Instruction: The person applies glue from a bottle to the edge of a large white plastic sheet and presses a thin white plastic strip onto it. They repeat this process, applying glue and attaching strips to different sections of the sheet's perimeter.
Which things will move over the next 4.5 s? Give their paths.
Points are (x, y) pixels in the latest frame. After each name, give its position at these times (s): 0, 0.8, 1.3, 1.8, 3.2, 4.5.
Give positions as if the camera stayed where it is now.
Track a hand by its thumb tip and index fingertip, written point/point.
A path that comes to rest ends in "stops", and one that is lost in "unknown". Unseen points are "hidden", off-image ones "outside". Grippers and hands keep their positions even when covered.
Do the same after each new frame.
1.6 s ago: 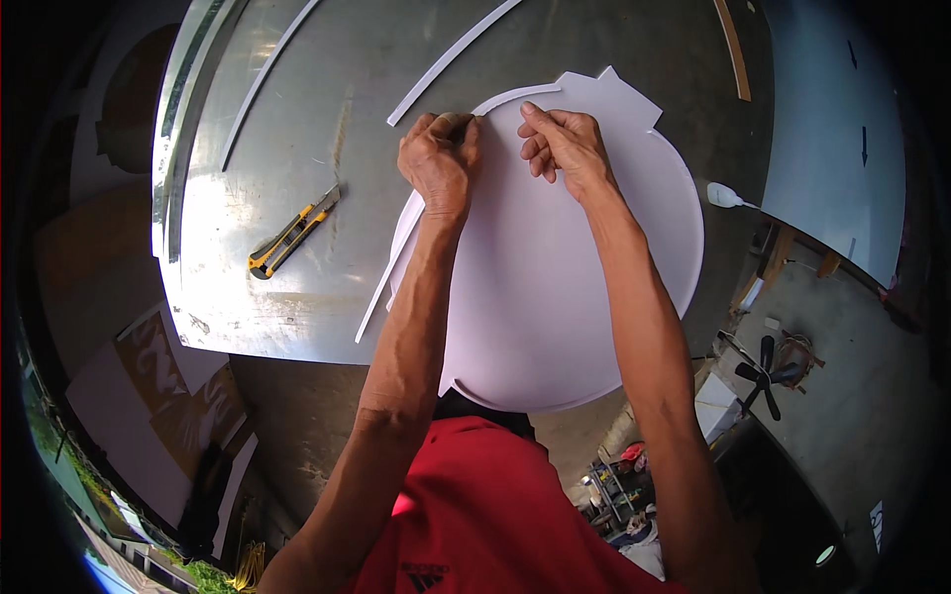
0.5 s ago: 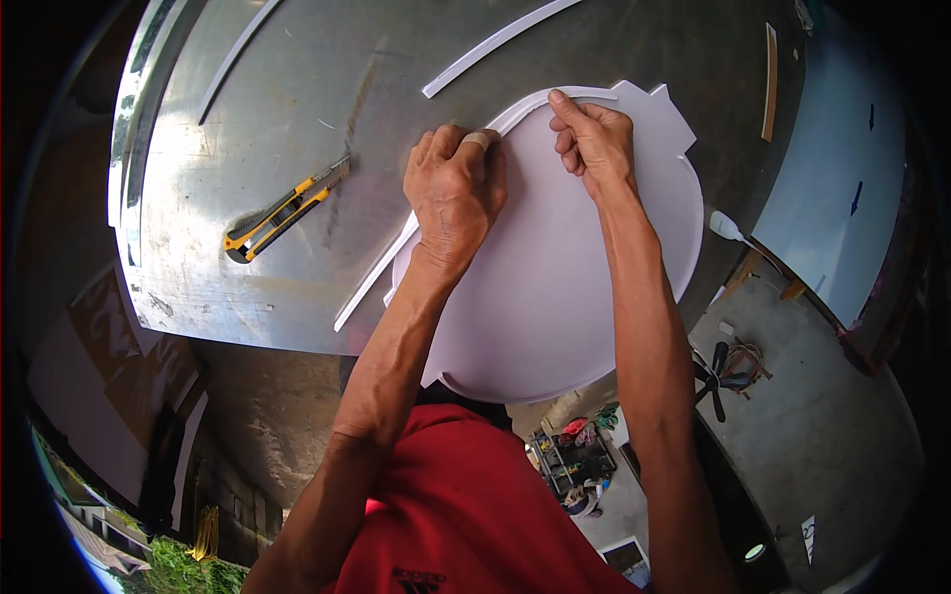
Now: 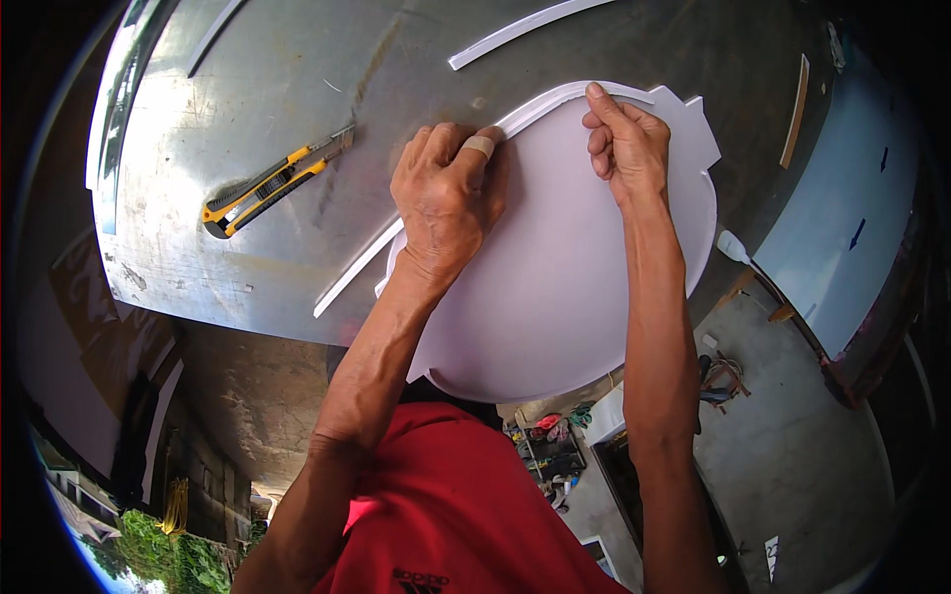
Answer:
thin white plastic strip: (505, 126) (504, 129) (504, 126) (504, 123) (504, 116) (514, 110)
left hand: (495, 149)/(497, 134) (500, 148)/(495, 138) (497, 149)/(490, 140) (496, 145)/(490, 133) (494, 137)/(490, 124) (510, 127)/(502, 122)
right hand: (587, 82)/(587, 123) (591, 82)/(591, 122) (587, 83)/(589, 123) (584, 100)/(582, 116) (556, 97)/(554, 85) (552, 102)/(551, 89)

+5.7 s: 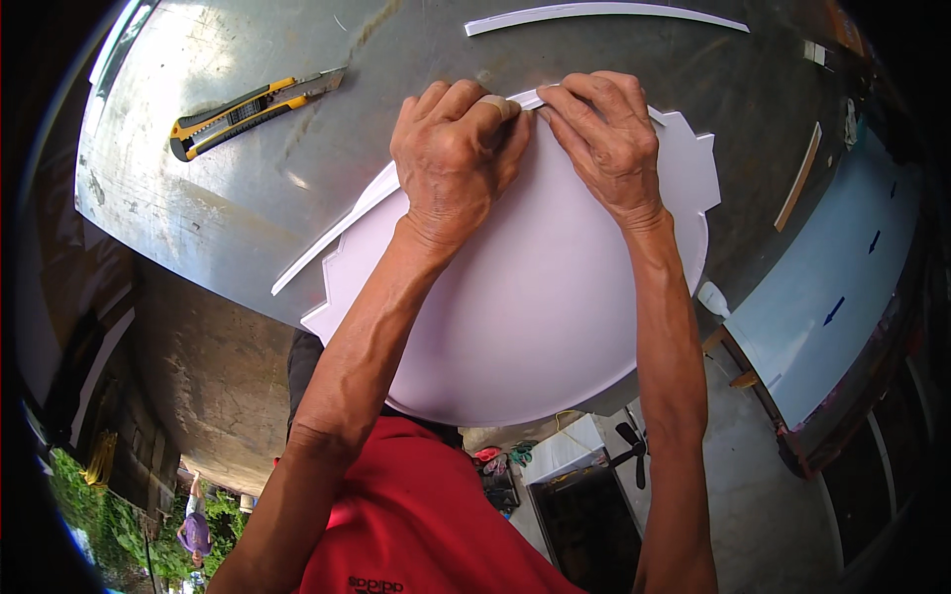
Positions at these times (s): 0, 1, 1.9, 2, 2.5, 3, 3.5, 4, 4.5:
left hand: (518, 118)/(511, 108) (498, 127)/(493, 116) (498, 127)/(498, 114) (497, 126)/(501, 108) (496, 128)/(498, 109) (497, 130)/(500, 112) (507, 128)/(502, 112) (512, 125)/(505, 113) (512, 129)/(502, 120)
right hand: (554, 108)/(554, 91) (547, 112)/(543, 96) (543, 111)/(533, 93) (541, 112)/(531, 92) (535, 114)/(522, 97) (579, 129)/(581, 99) (556, 117)/(564, 91) stops

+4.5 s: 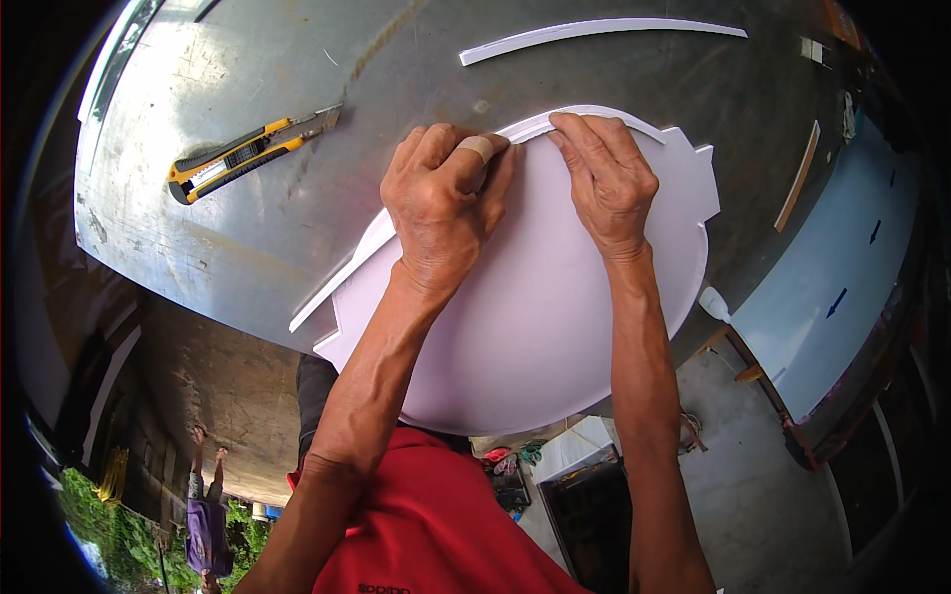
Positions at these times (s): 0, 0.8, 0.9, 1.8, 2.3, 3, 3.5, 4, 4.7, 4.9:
thin white plastic strip: (514, 132) (526, 124) (527, 126) (496, 105) (515, 107) stops
small white glue bottle: (713, 303) (713, 303) (713, 303) (713, 303) (720, 305) (673, 294) (677, 261) (684, 264) (663, 326) (642, 326)
left hand: (509, 155)/(499, 148) (484, 168)/(516, 136) (483, 169)/(516, 137) (469, 128)/(483, 102) (490, 129)/(497, 107) (494, 132)/(500, 111) (476, 149)/(506, 113) (480, 143)/(503, 112) (480, 137)/(497, 110) (488, 132)/(498, 109)
right hand: (553, 136)/(558, 116) (568, 138)/(559, 113) (569, 141)/(561, 114) (679, 307)/(696, 309) (705, 285)/(706, 282) (653, 262)/(656, 233) (659, 217)/(656, 188) (672, 216)/(666, 187) (634, 280)/(611, 240) (614, 282)/(600, 256)

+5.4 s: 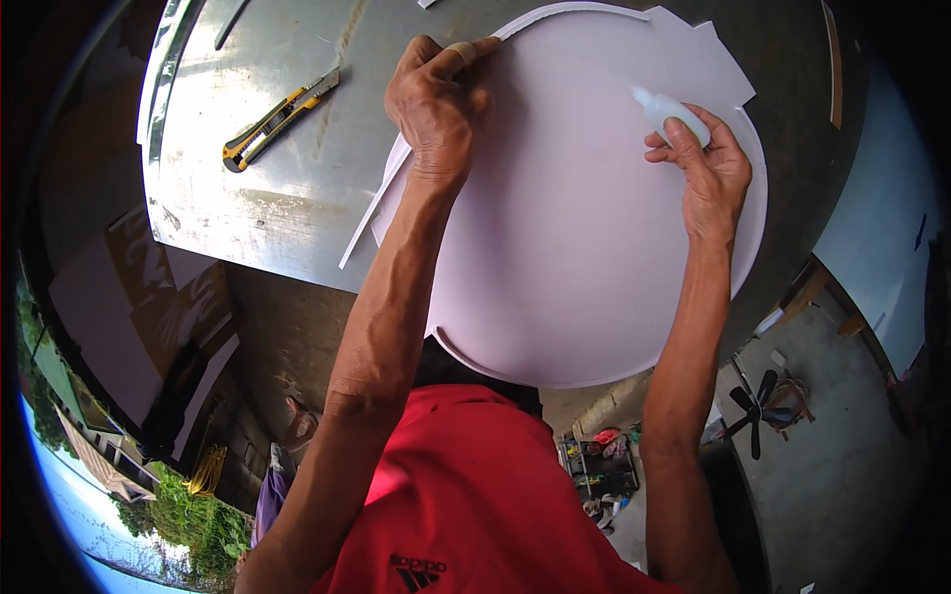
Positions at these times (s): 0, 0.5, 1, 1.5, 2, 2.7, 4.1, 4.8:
thin white plastic strip: (501, 34) (503, 33) (503, 33) (504, 34) (505, 35) (490, 35) (493, 61) (476, 75)
small white glue bottle: (673, 119) (667, 106) (668, 102) (678, 101) (701, 133) (781, 189) stops
left hand: (487, 58)/(485, 39) (488, 58)/(485, 39) (489, 56)/(485, 39) (482, 72)/(487, 39) (482, 66)/(484, 40) (473, 55)/(469, 35) (484, 96)/(477, 70) (466, 103)/(458, 84)
right hand: (669, 118)/(674, 104) (661, 103)/(668, 89) (658, 100)/(668, 86) (669, 95)/(679, 89) (706, 125)/(703, 116) (772, 179)/(790, 184) (522, 29)/(550, 61) (523, 27)/(552, 56)

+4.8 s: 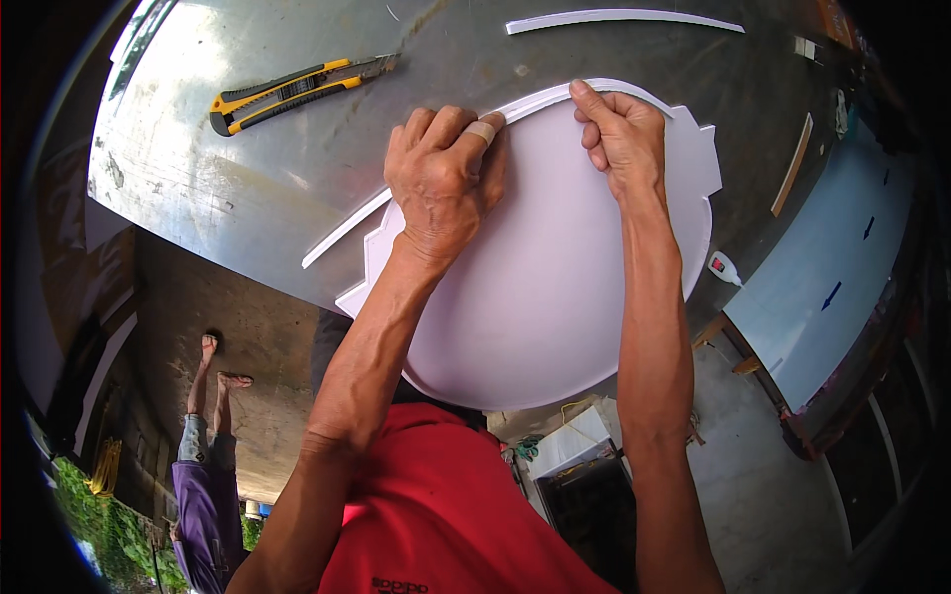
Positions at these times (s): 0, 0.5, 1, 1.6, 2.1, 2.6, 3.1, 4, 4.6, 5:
right hand: (570, 82)/(579, 116) (545, 115)/(548, 94) (546, 113)/(544, 97) (545, 111)/(541, 95) (544, 113)/(539, 96) (543, 112)/(541, 96) (541, 114)/(543, 101) (538, 117)/(532, 101) (532, 117)/(525, 101) (555, 122)/(553, 98)

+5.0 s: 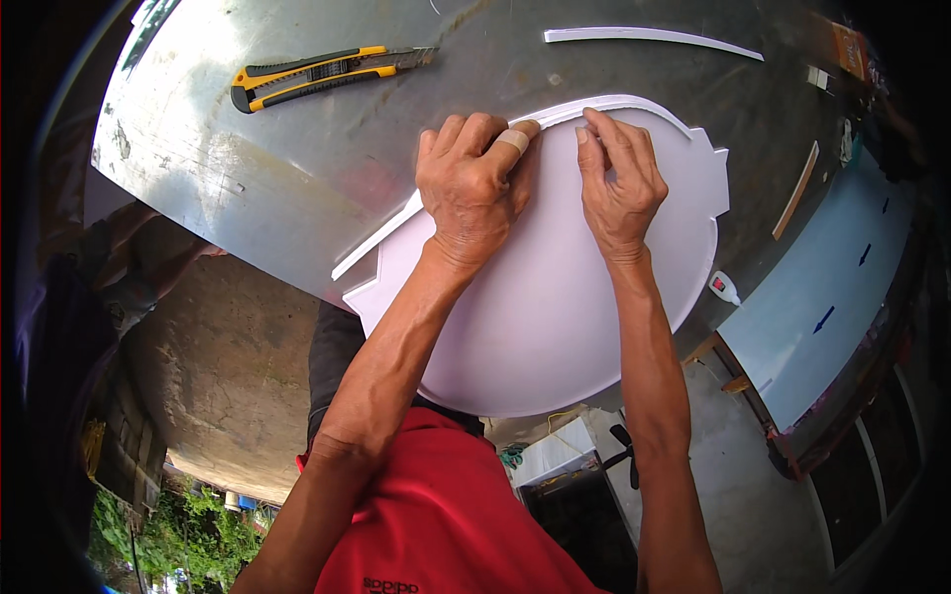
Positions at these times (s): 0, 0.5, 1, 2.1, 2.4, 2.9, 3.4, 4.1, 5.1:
left hand: (528, 141)/(528, 128) (530, 138)/(523, 134) (523, 139)/(513, 135) (503, 163)/(536, 130) (502, 157)/(541, 128) (492, 163)/(533, 122) (483, 145)/(523, 109) (496, 157)/(535, 125) (480, 151)/(525, 113)
right hand: (579, 134)/(581, 111) (567, 126)/(576, 105) (563, 123)/(574, 110) (564, 125)/(572, 111) (572, 124)/(581, 105) (698, 309)/(710, 325) (697, 282)/(714, 290) (680, 260)/(685, 255) (697, 290)/(707, 300)

